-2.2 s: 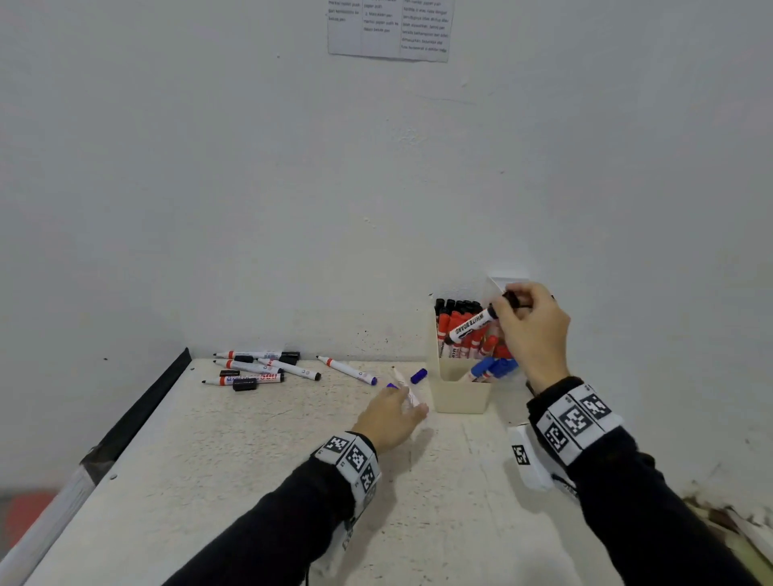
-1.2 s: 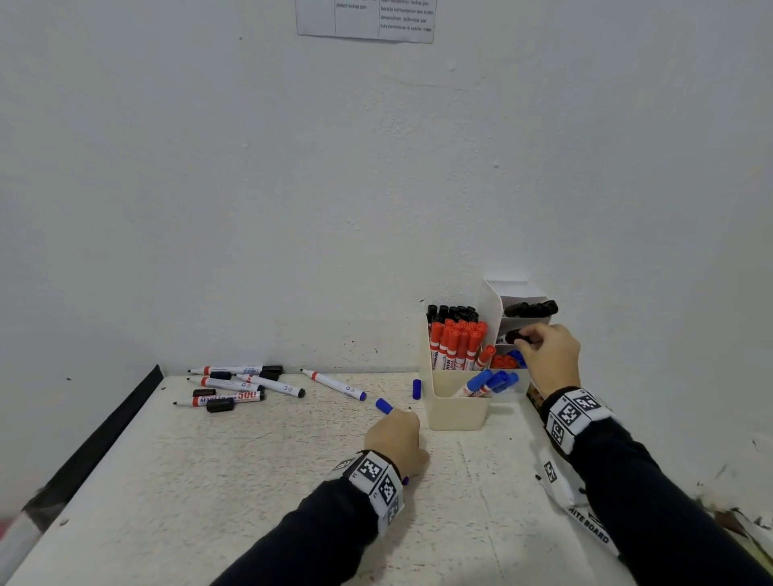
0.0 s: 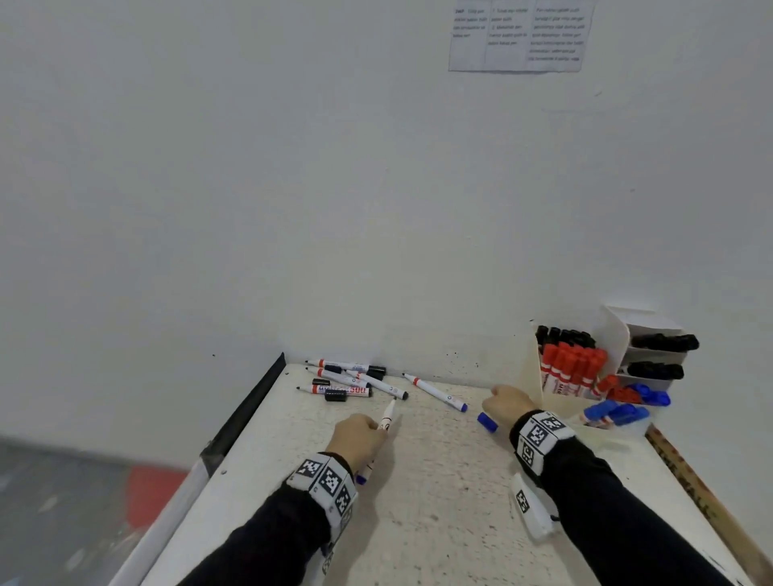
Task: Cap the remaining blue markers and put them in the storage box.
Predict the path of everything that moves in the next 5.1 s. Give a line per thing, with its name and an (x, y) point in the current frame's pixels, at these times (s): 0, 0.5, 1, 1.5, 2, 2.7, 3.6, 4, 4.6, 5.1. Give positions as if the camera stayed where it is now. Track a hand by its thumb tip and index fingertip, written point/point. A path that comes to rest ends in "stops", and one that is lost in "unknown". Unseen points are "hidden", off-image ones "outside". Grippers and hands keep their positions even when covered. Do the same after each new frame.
blue whiteboard marker: (378, 437) (389, 435) (394, 427) (396, 425) (403, 427) (418, 423) (418, 423) (503, 369) (572, 389) (567, 409)
blue marker cap: (505, 406) (489, 403) (473, 400) (443, 401) (431, 413) (441, 406) (441, 407) (532, 335) (583, 361) hidden
left hand: (383, 427)/(384, 432) (387, 433)/(390, 440) (393, 425)/(395, 424) (393, 424)/(397, 419) (399, 423)/(407, 415) (412, 421)/(419, 438) (418, 421)/(423, 427) (392, 420)/(391, 413) (337, 403)/(338, 395) (323, 403)/(322, 403)
right hand: (491, 399)/(493, 396) (493, 399)/(487, 412) (478, 387)/(475, 379) (444, 400)/(435, 395) (436, 415)/(425, 403) (442, 380)/(453, 410) (439, 387)/(449, 414) (526, 328)/(519, 330) (570, 360)/(569, 355) (578, 379)/(572, 376)

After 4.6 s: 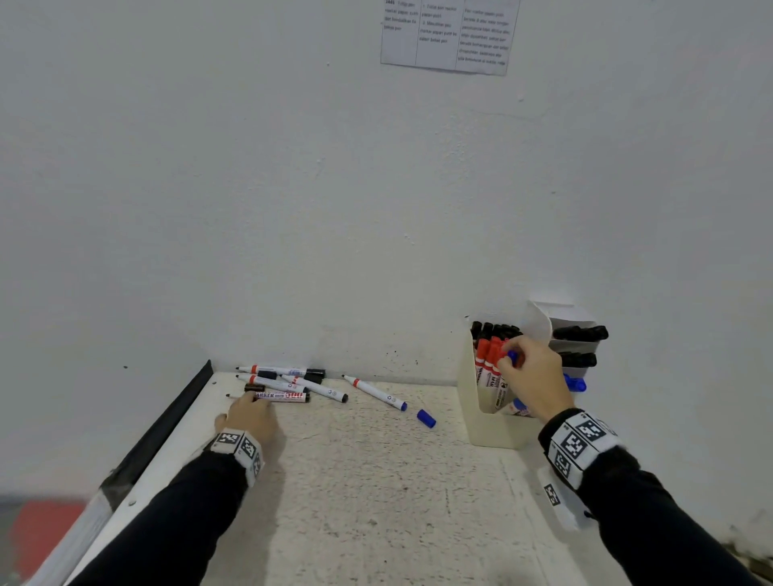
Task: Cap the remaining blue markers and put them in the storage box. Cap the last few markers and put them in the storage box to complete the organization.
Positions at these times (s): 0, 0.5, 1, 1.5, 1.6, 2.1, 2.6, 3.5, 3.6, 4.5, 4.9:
blue whiteboard marker: (504, 382) (500, 401) hidden hidden hidden hidden hidden hidden hidden hidden hidden
black whiteboard marker: hidden hidden hidden hidden hidden (558, 485) (426, 487) (397, 505) (395, 506) (396, 476) (399, 480)
black marker cap: hidden hidden (289, 417) (338, 465) (347, 467) (369, 475) (392, 473) (416, 443) (420, 445) (420, 458) (422, 462)
left hand: (271, 412)/(273, 403) (256, 413)/(255, 413) (298, 409)/(287, 419) (334, 437)/(332, 444) (337, 439)/(342, 446) (362, 449)/(363, 453) (382, 446)/(381, 451) (392, 465)/(409, 464) (402, 483)/(408, 464) (405, 462)/(404, 461) (406, 466)/(400, 484)
right hand: (502, 354)/(501, 350) (509, 372)/(504, 369) (470, 389)/(463, 395) (576, 482)/(576, 471) (587, 486)/(592, 480) (557, 482)/(552, 475) (422, 473)/(415, 464) (392, 446)/(412, 421) (399, 438)/(415, 425) (416, 432)/(422, 445) (411, 427)/(433, 447)

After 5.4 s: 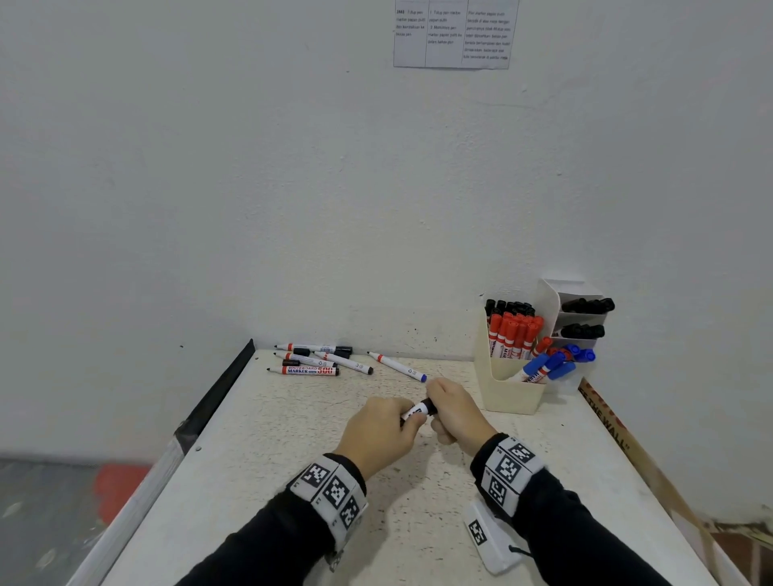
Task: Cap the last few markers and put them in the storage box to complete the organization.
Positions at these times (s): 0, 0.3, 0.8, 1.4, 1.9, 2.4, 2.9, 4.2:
black whiteboard marker: (413, 412) (407, 407) (409, 405) (410, 405) (407, 378) (582, 307) (570, 325) (562, 330)
black marker cap: (430, 406) (423, 402) (423, 401) (422, 399) (428, 368) (616, 294) (589, 319) hidden
black marker with red band: (304, 370) (304, 370) (304, 370) (304, 370) (304, 370) (304, 370) (307, 368) (305, 412)
left hand: (423, 408)/(409, 431) (419, 404)/(402, 429) (422, 400)/(405, 428) (421, 401)/(407, 424) (414, 375)/(408, 388) (343, 384)/(316, 368) (333, 384)/(313, 364) (302, 390)/(296, 391)
right hand: (431, 386)/(436, 398) (426, 384)/(428, 396) (424, 377)/(428, 393) (424, 378)/(425, 391) (429, 350)/(428, 361) (616, 288)/(620, 278) (582, 319)/(586, 309) (567, 327)/(565, 326)

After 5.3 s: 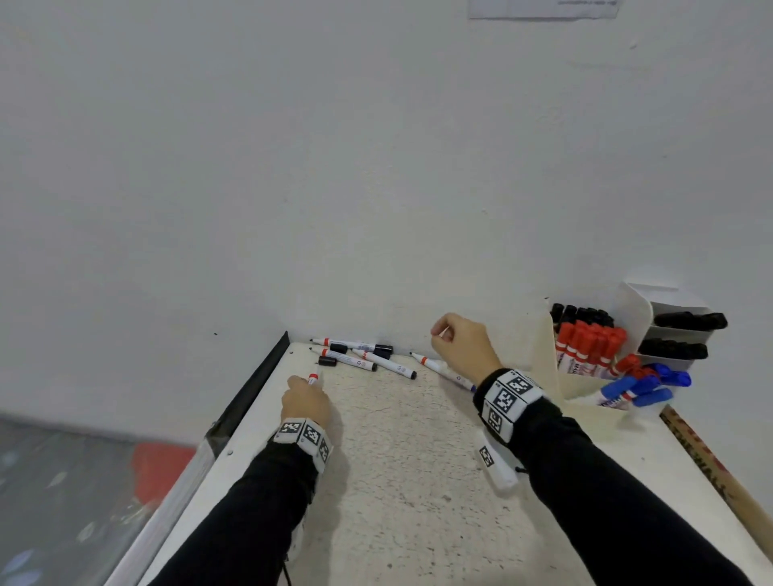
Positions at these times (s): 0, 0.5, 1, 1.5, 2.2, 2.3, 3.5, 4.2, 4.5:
black marker with red band: (312, 384) (300, 378) (306, 375) (329, 371) (360, 377) (361, 379) (385, 380) (561, 285) (594, 291)
black marker cap: (327, 361) (327, 361) (333, 380) (364, 338) (384, 359) (389, 361) (397, 370) (581, 252) (603, 252)
left hand: (312, 382)/(302, 389) (297, 379)/(294, 384) (312, 371)/(304, 374) (331, 368)/(330, 365) (366, 389)/(363, 377) (367, 385)/(366, 376) (379, 380)/(383, 396) (449, 382)/(439, 373) (463, 387)/(453, 366)
right hand: (438, 335)/(431, 334) (338, 376)/(325, 349) (330, 386)/(331, 382) (364, 329)/(362, 329) (383, 337)/(396, 362) (388, 339)/(399, 364) (393, 352)/(395, 370) (570, 251)/(571, 247) (602, 258)/(598, 250)

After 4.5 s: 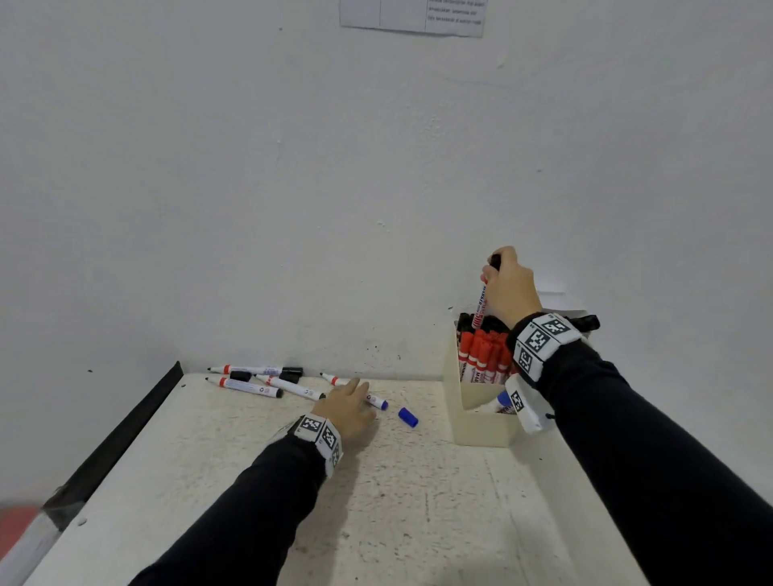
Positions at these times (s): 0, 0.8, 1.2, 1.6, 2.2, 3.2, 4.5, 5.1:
blue marker cap: (408, 417) (408, 417) (408, 417) (408, 417) (406, 420) (354, 408) (447, 305) (487, 352)
black marker cap: (495, 261) (467, 307) hidden hidden hidden hidden hidden hidden
blue marker with red band: (356, 391) (354, 435) (347, 419) (341, 403) (318, 434) (336, 421) (411, 339) (475, 384)
black marker with red band: (245, 387) (245, 387) (245, 387) (245, 387) (245, 387) (245, 387) (245, 387) (225, 397)
left hand: (372, 406)/(365, 384) (366, 408)/(359, 411) (346, 415)/(346, 415) (338, 404)/(336, 395) (326, 425)/(325, 423) (331, 417)/(338, 417) (300, 395)/(292, 394) (270, 401)/(261, 393)
right hand: (493, 267)/(491, 260) (470, 305)/(470, 306) (455, 325)/(471, 321) (465, 312)/(462, 313) (402, 398)/(398, 389) (358, 406)/(352, 406) (435, 299)/(436, 313) (478, 342)/(481, 342)

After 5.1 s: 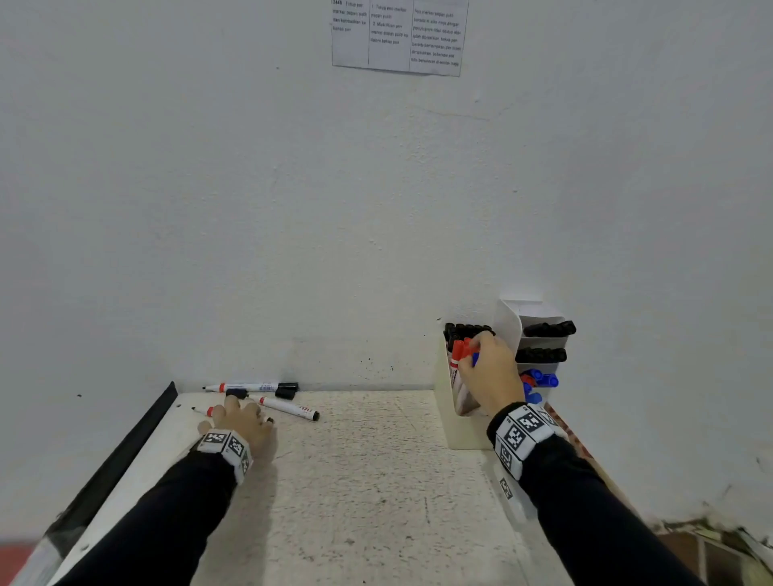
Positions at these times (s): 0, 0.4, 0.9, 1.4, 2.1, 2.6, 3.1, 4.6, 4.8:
blue marker with red band: (466, 389) (467, 400) (482, 396) (482, 396) (482, 396) (482, 396) (482, 396) hidden hidden
black marker with red band: (222, 414) (244, 462) (237, 454) (241, 440) (268, 418) (282, 406) (309, 389) hidden hidden
black marker with red band: (289, 407) (289, 407) (289, 407) (289, 407) (289, 407) (289, 407) (289, 407) (274, 417) (263, 415)
black marker cap: (289, 387) (289, 387) (289, 387) (284, 390) (309, 388) (314, 386) (330, 371) hidden hidden
left hand: (268, 417)/(258, 409) (238, 429)/(230, 424) (244, 416)/(243, 435) (248, 417)/(251, 425) (282, 420)/(276, 411) (302, 412)/(295, 398) (314, 379)/(326, 400) (275, 424)/(272, 420) (266, 423)/(257, 418)
right hand: (467, 350)/(470, 350) (477, 361)/(483, 353) (367, 360)/(364, 355) (292, 397)/(276, 383) (316, 390)/(303, 386) (306, 366)/(318, 393) (325, 347)/(338, 372) (445, 319)/(461, 323) (450, 328)/(458, 335)

